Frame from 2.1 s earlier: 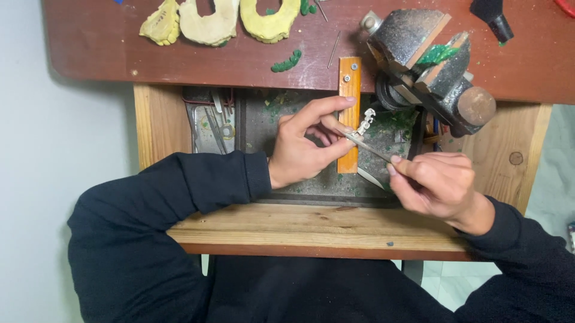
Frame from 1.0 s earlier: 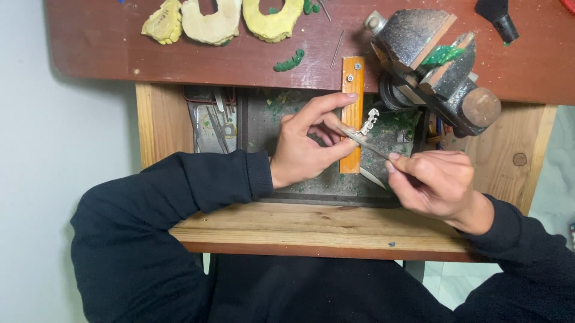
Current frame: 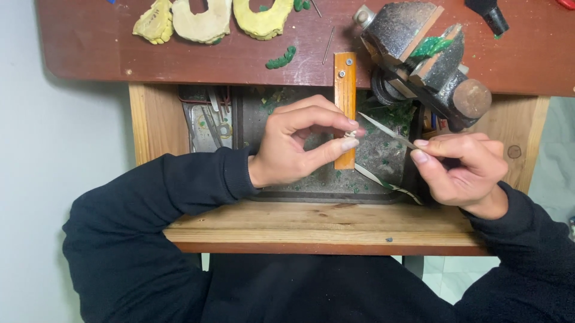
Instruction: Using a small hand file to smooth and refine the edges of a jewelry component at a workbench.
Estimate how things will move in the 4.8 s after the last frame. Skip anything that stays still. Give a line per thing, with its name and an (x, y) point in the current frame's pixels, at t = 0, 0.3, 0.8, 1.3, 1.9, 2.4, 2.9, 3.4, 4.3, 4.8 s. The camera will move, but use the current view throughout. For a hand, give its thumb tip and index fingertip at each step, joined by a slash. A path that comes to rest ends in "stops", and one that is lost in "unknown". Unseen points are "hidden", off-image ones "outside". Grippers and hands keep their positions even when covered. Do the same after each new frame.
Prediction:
small metal hand file: (404, 142) (405, 143) (381, 164) (377, 163) (398, 140) (399, 140) (380, 144) (387, 145) (371, 144) (378, 148)
curved silver jewelry piece: (350, 135) (351, 140) (337, 144) stops
left hand: (355, 143)/(356, 129) (354, 145)/(352, 132) (344, 151)/(350, 139) (342, 148)/(350, 136) (345, 145)/(347, 144) (337, 140)/(359, 118) (338, 138)/(362, 85) (342, 143)/(366, 81) (339, 140)/(366, 92) (340, 142)/(370, 92)
right hand: (417, 148)/(426, 146) (417, 149)/(425, 147) (393, 170)/(397, 161) (390, 170)/(394, 160) (405, 144)/(411, 140) (409, 145)/(414, 141) (392, 151)/(400, 152) (402, 151)/(408, 152) (384, 152)/(391, 153) (391, 157)/(399, 157)

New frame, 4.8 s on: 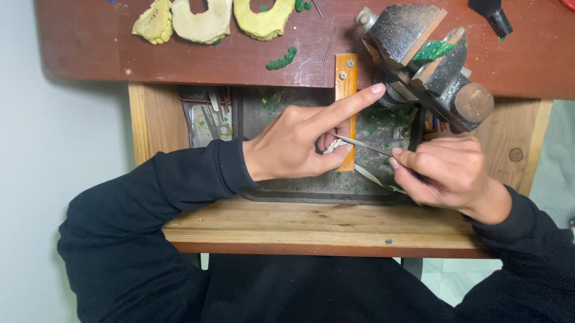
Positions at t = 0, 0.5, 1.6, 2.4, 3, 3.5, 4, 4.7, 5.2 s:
left hand: (341, 144)/(371, 95) (342, 143)/(367, 95) (339, 142)/(372, 98) (341, 140)/(377, 98) (344, 141)/(377, 99) (337, 139)/(382, 100) (336, 142)/(382, 101) (341, 157)/(379, 101) (341, 149)/(370, 118)
right hand: (392, 159)/(399, 160) (397, 157)/(406, 160) (386, 156)/(395, 157) (380, 153)/(392, 157) (383, 154)/(391, 155) (389, 154)/(400, 158) (400, 153)/(408, 157) stops

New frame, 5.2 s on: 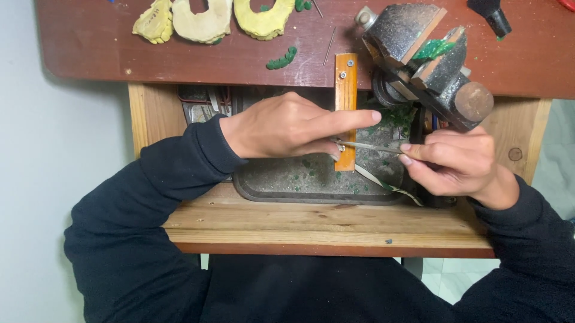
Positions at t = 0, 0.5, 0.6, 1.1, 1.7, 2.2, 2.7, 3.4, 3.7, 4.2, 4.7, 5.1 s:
curved silver jewelry piece: (340, 145) hidden hidden hidden hidden hidden hidden (330, 136) (330, 134) (338, 139) (330, 135) (327, 136)
left hand: (341, 148)/(370, 117) (341, 121)/(380, 134) (342, 121)/(379, 136) (345, 127)/(379, 142) (343, 128)/(378, 137) (345, 131)/(377, 134) (349, 138)/(378, 128) (347, 156)/(370, 108) (345, 152)/(366, 114) (348, 152)/(372, 120) (346, 151)/(365, 123) (343, 154)/(361, 121)
right hand: (402, 153)/(407, 152) (396, 154)/(401, 152) (395, 154)/(399, 152) (399, 155)/(403, 154) (393, 157)/(400, 156) (397, 157)/(404, 158) (394, 154)/(402, 153) (408, 150)/(413, 152) (403, 151)/(407, 150) (398, 158)/(403, 155) (405, 154)/(409, 155) (391, 154)/(394, 154)

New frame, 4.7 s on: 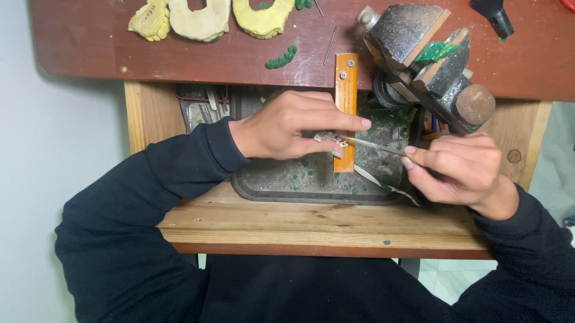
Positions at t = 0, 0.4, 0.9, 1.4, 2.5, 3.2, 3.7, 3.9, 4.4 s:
small metal hand file: (392, 151) (379, 151) (366, 151) (373, 154) (379, 153) (371, 151) (374, 151) (377, 151) (405, 148)
left hand: (346, 153)/(366, 125) (343, 156)/(362, 123) (343, 155)/(359, 129) (340, 158)/(351, 132) (340, 157)/(350, 137) (341, 158)/(349, 136) (340, 158)/(348, 138) (341, 156)/(350, 137) (342, 145)/(351, 120)
right hand: (405, 156)/(410, 156) (391, 156)/(395, 155) (383, 156)/(378, 154) (385, 160)/(393, 162) (393, 156)/(400, 158) (383, 155)/(390, 156) (385, 156)/(393, 154) (389, 156)/(397, 155) (418, 151)/(424, 148)

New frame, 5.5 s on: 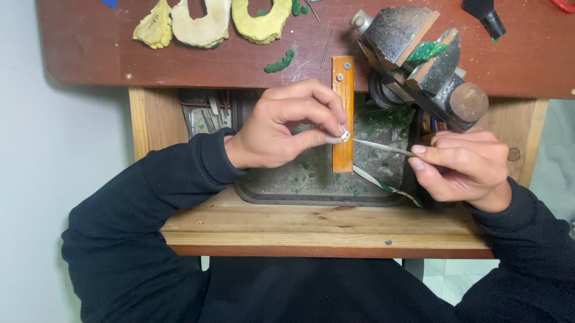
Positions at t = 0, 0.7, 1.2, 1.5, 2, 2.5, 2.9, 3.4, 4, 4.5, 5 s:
small metal hand file: (402, 152) (407, 149) (401, 155) (391, 158) (390, 155) (392, 152) (384, 151) (388, 152) (380, 149) (401, 147) (402, 151)
curved silver jewelry piece: (344, 135) (344, 138) (350, 154) (355, 155) (353, 156) (353, 156) (353, 156) (353, 156) (354, 155) (347, 157) (344, 154)
left hand: (342, 137)/(340, 134) (345, 158)/(349, 127) (353, 172)/(346, 149) (356, 173)/(356, 149) (355, 170)/(348, 149) (355, 164)/(346, 144) (354, 162)/(347, 143) (352, 157)/(344, 142) (355, 160)/(346, 141) (359, 171)/(348, 157) (355, 167)/(348, 150)
right hand: (414, 154)/(420, 149) (418, 152)/(424, 146) (413, 158)/(419, 153) (404, 162)/(408, 153) (403, 157)/(409, 153) (409, 156)/(414, 154) (397, 157)/(402, 153) (400, 157)/(404, 152) (390, 156)/(396, 153) (412, 150)/(414, 146) (414, 155)/(418, 149)

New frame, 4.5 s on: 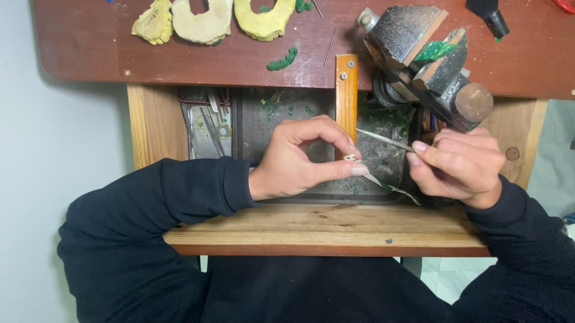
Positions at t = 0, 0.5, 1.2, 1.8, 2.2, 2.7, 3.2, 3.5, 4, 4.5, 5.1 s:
small metal hand file: (402, 146) (404, 151) (407, 151) (396, 155) (389, 153) (388, 155) (388, 153) (393, 152) (391, 154) stops
curved silver jewelry piece: (350, 157) (348, 154) (348, 143) (338, 139) hidden hidden hidden hidden hidden hidden hidden
left hand: (362, 171)/(352, 157) (358, 167)/(351, 150) (348, 143)/(361, 131) (338, 145)/(337, 141) (338, 133)/(329, 142) (332, 133)/(329, 137) (326, 136)/(338, 142) (318, 132)/(334, 142) (324, 133)/(333, 143) (324, 136)/(335, 142) (319, 134)/(334, 143)
right hand: (414, 150)/(416, 145) (416, 154)/(420, 149) (419, 154)/(424, 150) (410, 159)/(418, 158) (402, 159)/(410, 159) (403, 162)/(409, 160) (401, 160)/(410, 159) (407, 156)/(418, 160) (404, 160)/(415, 160) stops

